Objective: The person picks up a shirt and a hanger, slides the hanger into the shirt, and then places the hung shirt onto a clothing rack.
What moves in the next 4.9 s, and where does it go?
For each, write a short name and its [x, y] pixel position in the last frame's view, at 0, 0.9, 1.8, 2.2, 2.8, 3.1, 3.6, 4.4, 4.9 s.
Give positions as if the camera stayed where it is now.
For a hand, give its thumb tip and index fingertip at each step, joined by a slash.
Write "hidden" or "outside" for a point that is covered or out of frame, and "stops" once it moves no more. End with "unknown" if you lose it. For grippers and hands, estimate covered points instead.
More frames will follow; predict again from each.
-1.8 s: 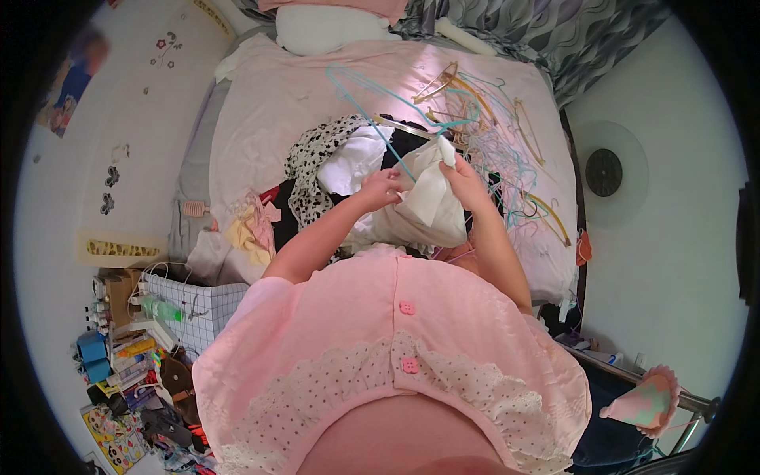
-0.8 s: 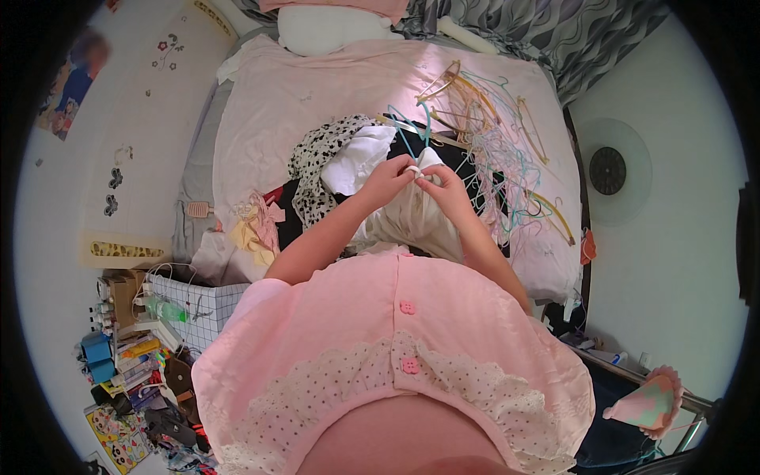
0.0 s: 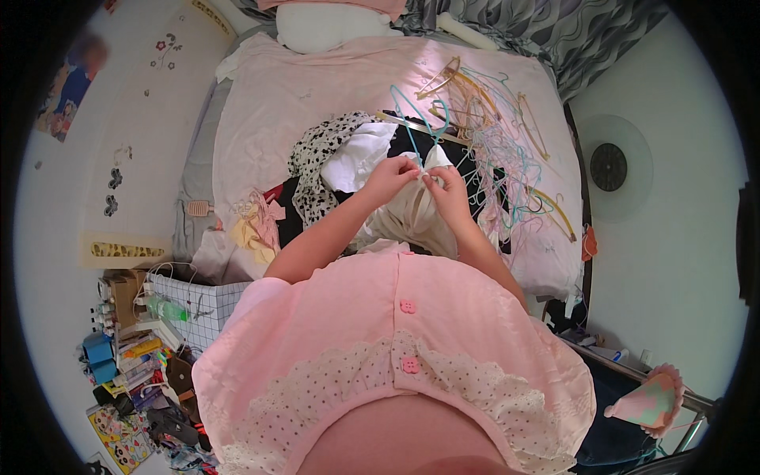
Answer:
white collared shirt: [413, 216] [418, 217] [430, 211] [425, 206] [409, 202] [412, 202] [425, 204] stops
teal plastic hanger: [425, 135] [421, 143] [412, 138] [443, 139] [436, 165] [441, 164] [446, 165] [447, 162] [444, 152]
left hand: [417, 174]/[415, 175] [418, 179]/[415, 175] [398, 178]/[392, 158] [384, 171]/[385, 168] [355, 154]/[357, 153] [351, 151]/[361, 155] [367, 164]/[367, 156] [373, 151]/[370, 149] [422, 173]/[425, 167]
right hand: [425, 180]/[428, 175] [426, 176]/[422, 177] [457, 170]/[454, 161] [477, 174]/[473, 168] [474, 189]/[469, 183] [479, 188]/[475, 181] [482, 186]/[483, 179] [473, 184]/[478, 182] [459, 177]/[461, 171]

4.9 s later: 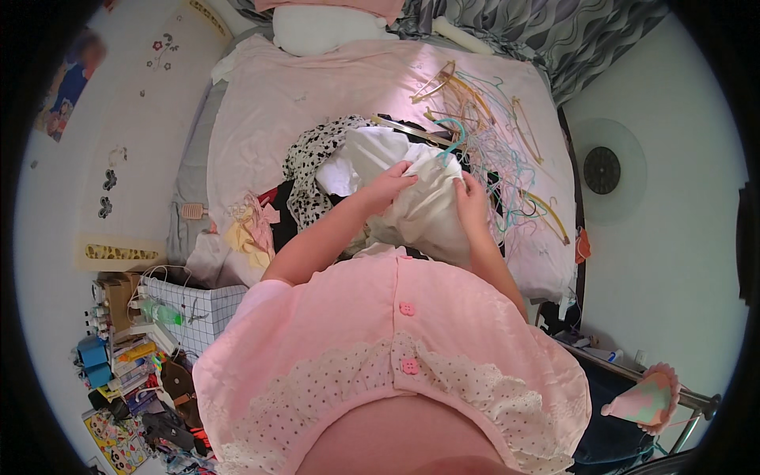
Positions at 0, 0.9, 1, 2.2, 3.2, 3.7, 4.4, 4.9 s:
white collared shirt: [420, 204] [399, 181] [397, 181] [390, 211] [388, 217] [396, 217] stops
teal plastic hanger: [441, 157] [496, 162] [496, 162] [409, 166] [412, 168] stops
left hand: [419, 178]/[422, 172] [299, 139]/[310, 138] [299, 142]/[308, 141] [370, 189]/[367, 187] [378, 210]/[377, 206] [389, 193]/[383, 189] [402, 195]/[401, 181] [397, 199]/[398, 184]
right hand: [455, 182]/[457, 176] [517, 185]/[515, 185] [515, 184]/[514, 184] [433, 181]/[433, 185] [408, 219]/[406, 215] [424, 194]/[426, 192] [416, 196]/[414, 192] [425, 201]/[422, 197]

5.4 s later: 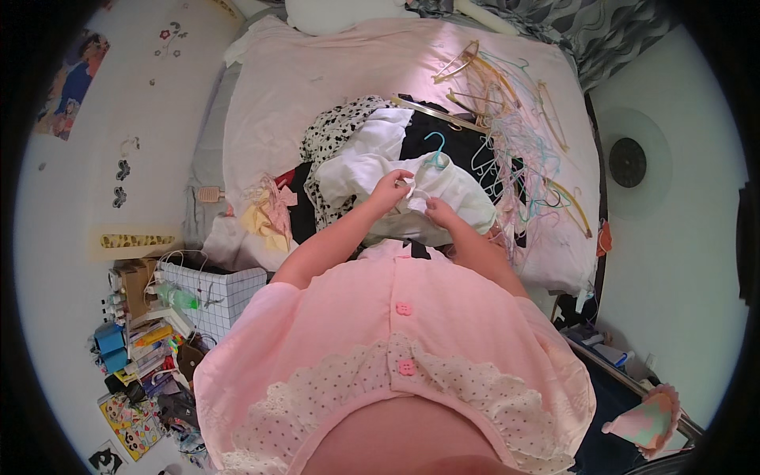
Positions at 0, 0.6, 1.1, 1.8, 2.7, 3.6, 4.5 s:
left hand: [410, 191]/[411, 178] [419, 175]/[413, 191] [425, 187]/[423, 184] [421, 175]/[420, 162] [423, 174]/[421, 173] [427, 178]/[428, 178] [429, 181]/[430, 175]
right hand: [424, 210]/[421, 205] [435, 193]/[434, 188] [429, 187]/[430, 177] [438, 178]/[441, 173] [432, 182]/[435, 177] stops

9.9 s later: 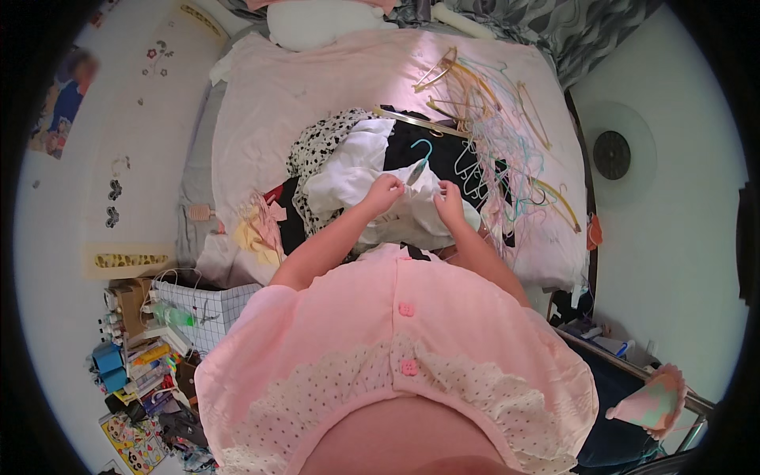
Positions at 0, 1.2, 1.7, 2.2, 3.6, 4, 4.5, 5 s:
white collared shirt: [406, 214] [412, 205] [417, 188] [419, 189] [403, 206] [375, 212] [372, 210] [380, 213]
teal plastic hanger: [423, 164] [425, 165] [405, 136] [402, 140] [339, 160] [334, 175] [330, 173] [350, 178]
left hand: [404, 189]/[400, 190] [384, 175]/[382, 166] [356, 151]/[354, 145] [348, 156]/[344, 151] [293, 188]/[289, 183] [287, 198]/[284, 194] [289, 197]/[286, 192] [300, 190]/[294, 186]
right hand: [435, 196]/[440, 182] [470, 190]/[469, 184] [498, 173]/[492, 163] [520, 171]/[519, 167] [515, 206]/[521, 205] [468, 196]/[492, 178] [473, 202]/[468, 192] [473, 185]/[478, 177]

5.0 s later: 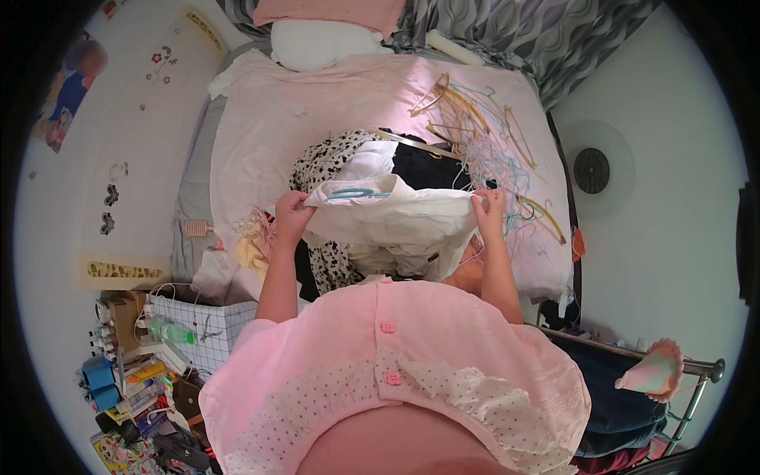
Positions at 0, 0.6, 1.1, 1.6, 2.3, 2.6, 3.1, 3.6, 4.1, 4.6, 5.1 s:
white collared shirt: [392, 228] [391, 215] [391, 215] [395, 214] [392, 221] [394, 219] [400, 216] [407, 199] [413, 201] [413, 215] [416, 210]
teal plastic hanger: [363, 195] [371, 171] [364, 172] [363, 173] [384, 186] [400, 178] [403, 167] [455, 160] [471, 165] [438, 173] [445, 162]
left hand: [315, 205]/[309, 201] [325, 189]/[319, 187] [319, 192]/[314, 190] [319, 196]/[314, 192] [328, 198]/[324, 192] [347, 191]/[342, 184] [376, 194]/[377, 189] [341, 181]/[333, 175] [341, 170]/[326, 153] [368, 180]/[365, 177] [370, 195]/[368, 193]
right hand: [474, 201]/[478, 194] [460, 191]/[461, 180] [461, 191]/[457, 173] [468, 188]/[471, 179] [458, 193]/[457, 185] [444, 199]/[446, 199] [440, 193]/[443, 194] [480, 181]/[478, 187] [494, 184]/[493, 193] [473, 191]/[476, 202] [479, 185]/[481, 195]

